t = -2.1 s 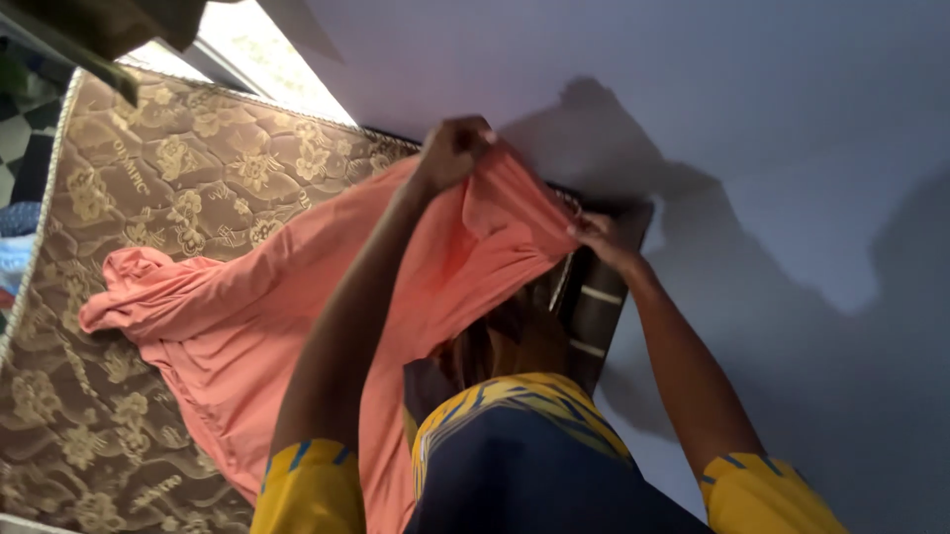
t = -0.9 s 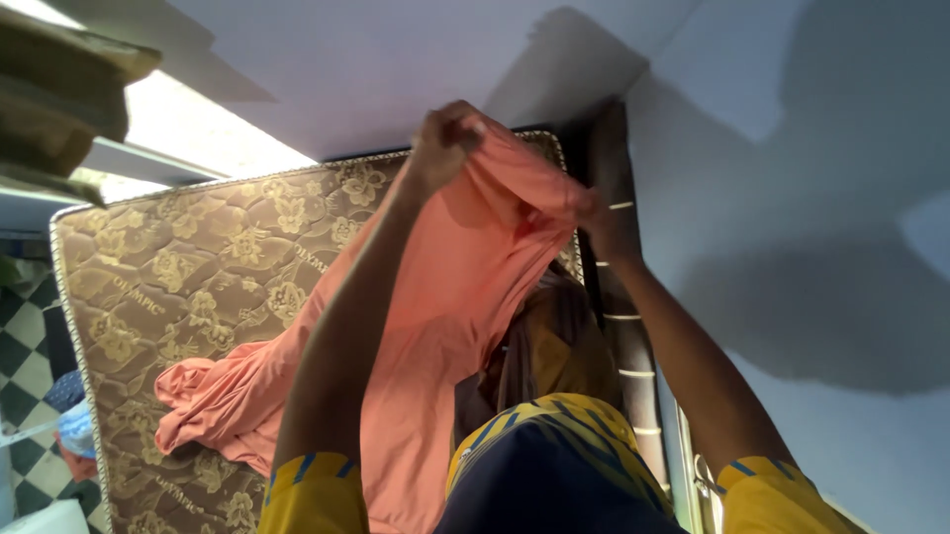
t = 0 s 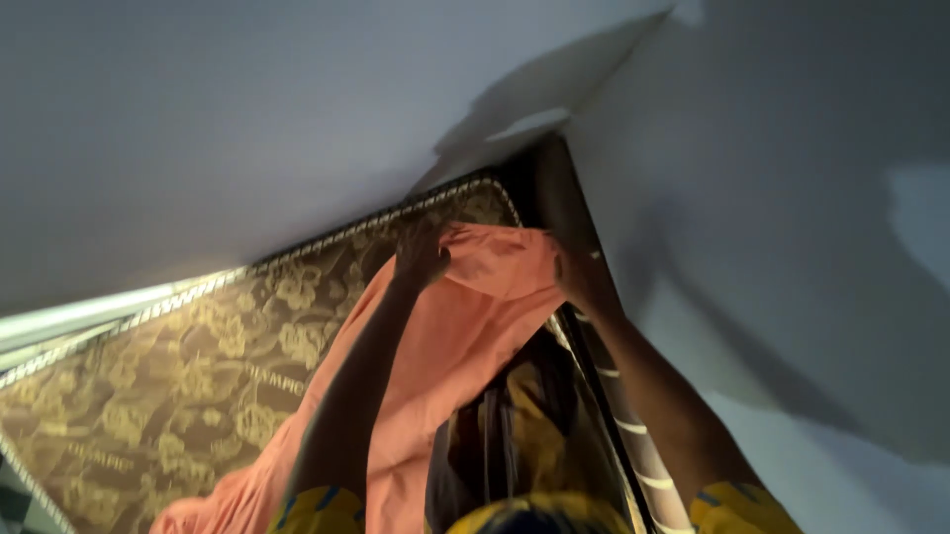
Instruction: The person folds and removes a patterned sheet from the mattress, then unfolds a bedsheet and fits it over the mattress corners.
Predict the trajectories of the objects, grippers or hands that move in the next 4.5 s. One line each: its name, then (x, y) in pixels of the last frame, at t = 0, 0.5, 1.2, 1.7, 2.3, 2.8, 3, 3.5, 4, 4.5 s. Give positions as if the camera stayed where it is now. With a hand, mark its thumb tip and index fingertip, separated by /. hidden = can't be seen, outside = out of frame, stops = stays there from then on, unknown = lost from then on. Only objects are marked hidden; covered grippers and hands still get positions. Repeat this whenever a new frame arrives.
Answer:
salmon-pink fitted bedsheet: (416, 386) (412, 337) (399, 339) (377, 326) (366, 323) (361, 316) (367, 317) (368, 312) (365, 312) (386, 318)
left hand: (440, 251)/(447, 220) (432, 209)/(426, 194) (436, 211)/(434, 201) (390, 243)/(393, 234) (383, 224)/(384, 219) (384, 225)/(384, 220) (391, 222)/(391, 216) (384, 214)/(385, 204) (380, 225)/(382, 210) (369, 271)/(360, 251)
right hand: (561, 258)/(554, 238) (493, 232)/(497, 212) (477, 221)/(477, 210) (476, 225)/(476, 215) (478, 227)/(478, 219) (480, 223)/(477, 217) (480, 222)/(478, 217) (483, 215)/(479, 212) (494, 227)/(490, 226) (505, 240)/(504, 244)

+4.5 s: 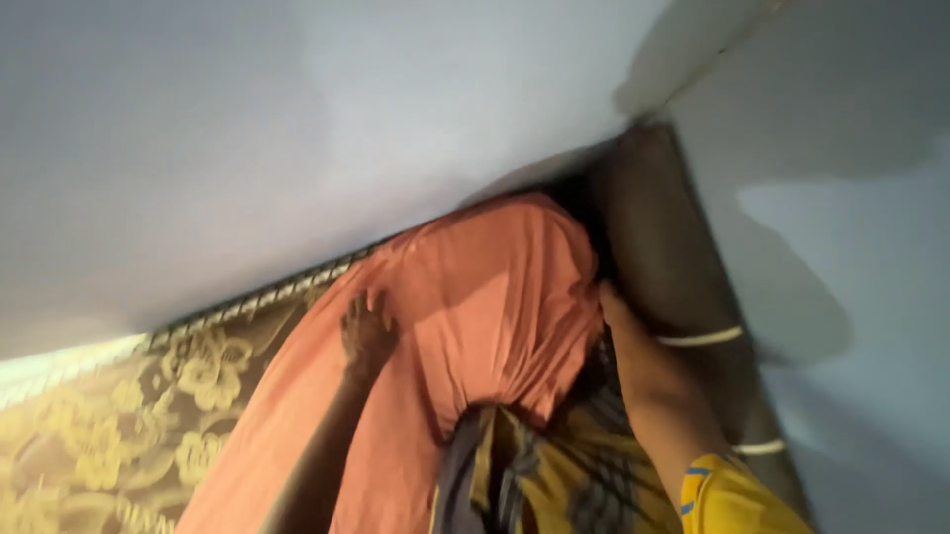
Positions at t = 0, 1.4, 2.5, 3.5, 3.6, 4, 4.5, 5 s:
salmon-pink fitted bedsheet: (416, 363) (483, 480) stops
left hand: (393, 320)/(380, 292) outside outside outside outside outside outside outside
right hand: (582, 264)/(577, 270) outside outside outside outside outside outside outside

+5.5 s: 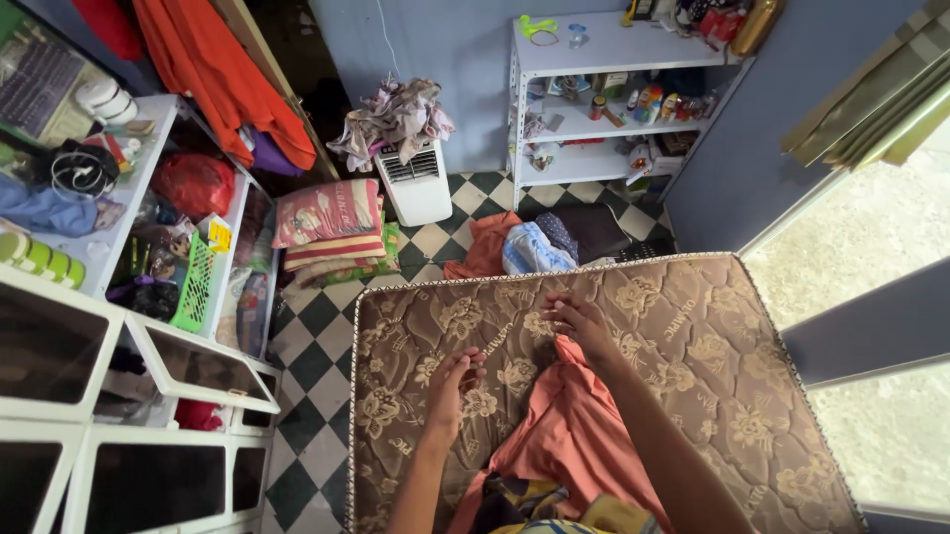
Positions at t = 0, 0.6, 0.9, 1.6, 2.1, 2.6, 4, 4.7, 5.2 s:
left hand: (464, 358)/(474, 351) (438, 325)/(450, 317) (430, 320)/(441, 312) (466, 231)/(473, 226) (509, 144)/(516, 146) (510, 122)/(516, 124) (506, 77)/(516, 80) (576, 45)/(584, 48) (633, 51)/(640, 54)
right hand: (561, 305)/(549, 298) (536, 277)/(527, 269) (524, 270)/(515, 263) (543, 177)/(533, 177) (580, 115)/(570, 115) (579, 101)/(568, 102) (606, 78)/(602, 79) (680, 82)/(675, 83) (730, 61)/(723, 64)

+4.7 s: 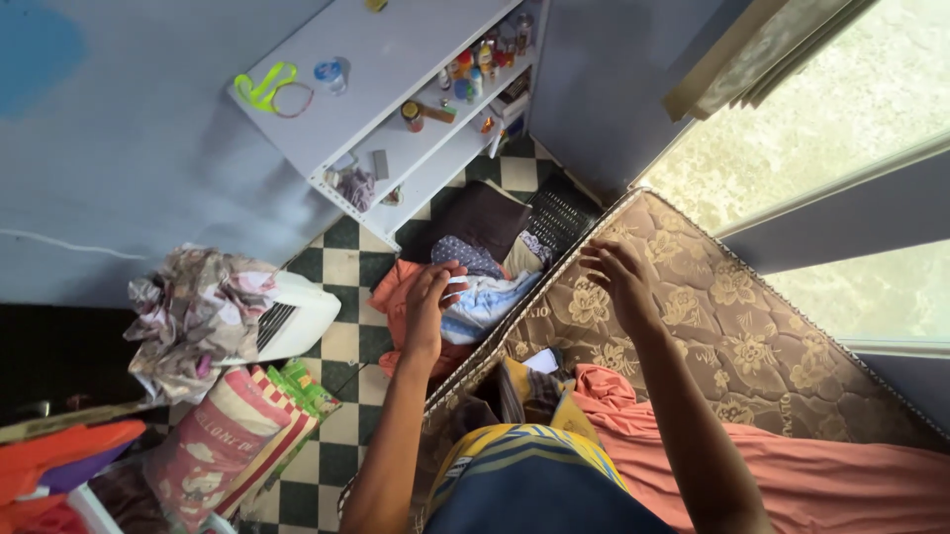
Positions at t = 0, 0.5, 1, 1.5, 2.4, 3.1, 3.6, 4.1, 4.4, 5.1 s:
left hand: (443, 273)/(454, 264) (502, 204)/(511, 198) (558, 127)/(566, 126) (552, 116)/(560, 118) (460, 89)/(470, 89) (510, 166)/(517, 172) (537, 259)/(538, 265) (553, 301)/(552, 305) (572, 305)/(570, 308) (602, 296)/(597, 300)
right hand: (604, 253)/(592, 243) (637, 180)/(623, 174) (664, 140)/(656, 135) (611, 162)/(610, 155) (552, 124)/(552, 119) (551, 233)/(554, 228) (520, 332)/(525, 328) (531, 359)/(536, 356) (565, 366)/(569, 365) (589, 370)/(583, 372)

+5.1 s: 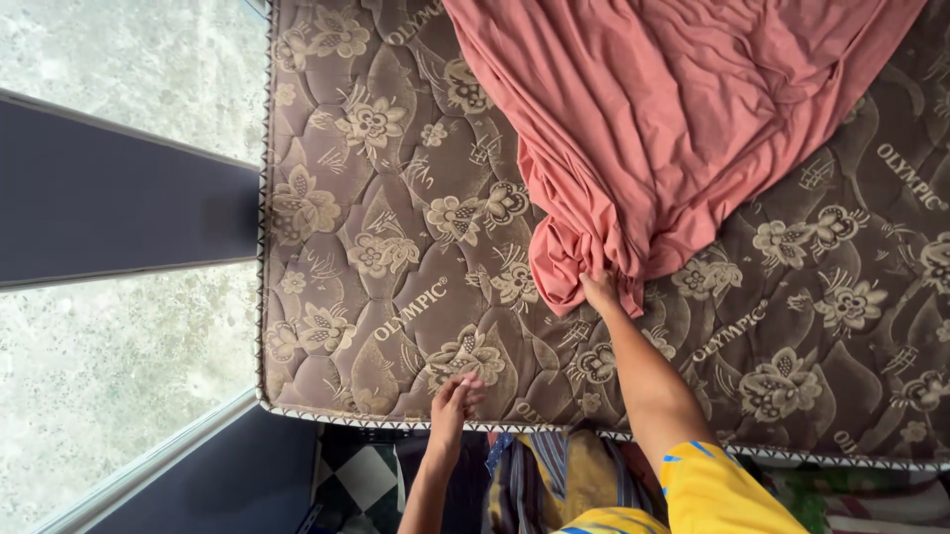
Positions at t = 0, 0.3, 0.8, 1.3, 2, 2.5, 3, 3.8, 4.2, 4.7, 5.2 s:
salmon-pink fitted bedsheet: (653, 104) (640, 83) (672, 65) (685, 136) (701, 252) (655, 155) outside outside outside outside outside
left hand: (464, 382)/(474, 375) (470, 369)/(480, 364) (505, 334)/(504, 324) (509, 335)/(525, 340) (498, 442)/(506, 419) (485, 355)/(508, 349) (393, 201)/(420, 187) (210, 101)/(266, 93) (278, 30)/(242, 45) outside outside
right hand: (575, 266)/(583, 265) (558, 276)/(576, 266) (540, 318)/(557, 296) (515, 351)/(520, 335) (531, 498)/(521, 466) (586, 338)/(571, 344) (410, 423)/(412, 436) (440, 111)/(458, 116) (461, 84)/(472, 85) outside (408, 14)/outside

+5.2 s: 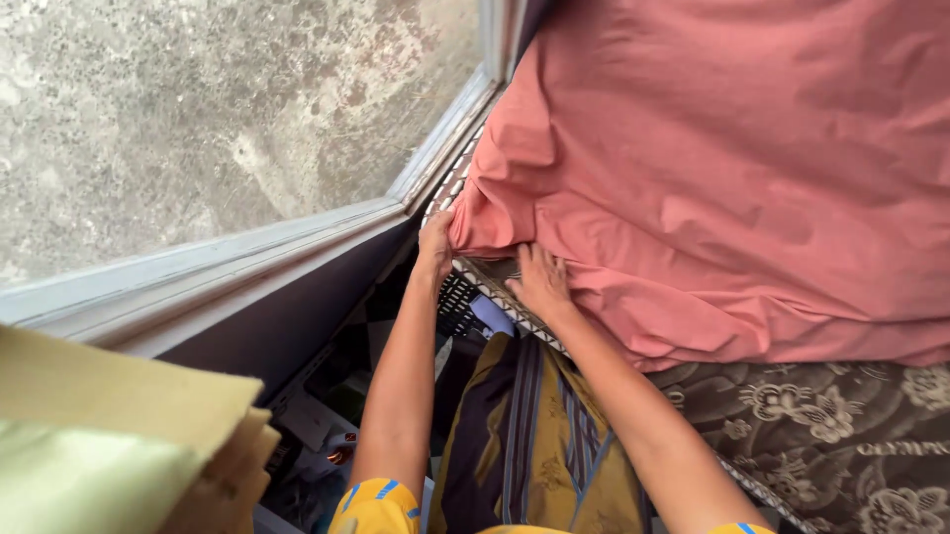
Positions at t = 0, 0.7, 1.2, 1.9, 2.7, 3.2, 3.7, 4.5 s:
salmon-pink fitted bedsheet: (705, 178) (684, 181) (684, 191) (716, 182) (743, 162) (724, 162) (690, 174) (684, 194)
left hand: (450, 207)/(457, 207) (431, 221)/(434, 222) (416, 233)/(418, 227) (388, 238)/(391, 236) (379, 266)/(403, 264) (353, 293)/(370, 276) (380, 250)/(392, 239) (401, 248)/(414, 243)
right hand: (508, 282)/(522, 248) (500, 324)/(495, 313) (506, 343)/(489, 323) (623, 237)/(624, 222) (663, 305)/(667, 296) (661, 308)/(661, 303) (608, 244)/(604, 243) (492, 315)/(485, 294)

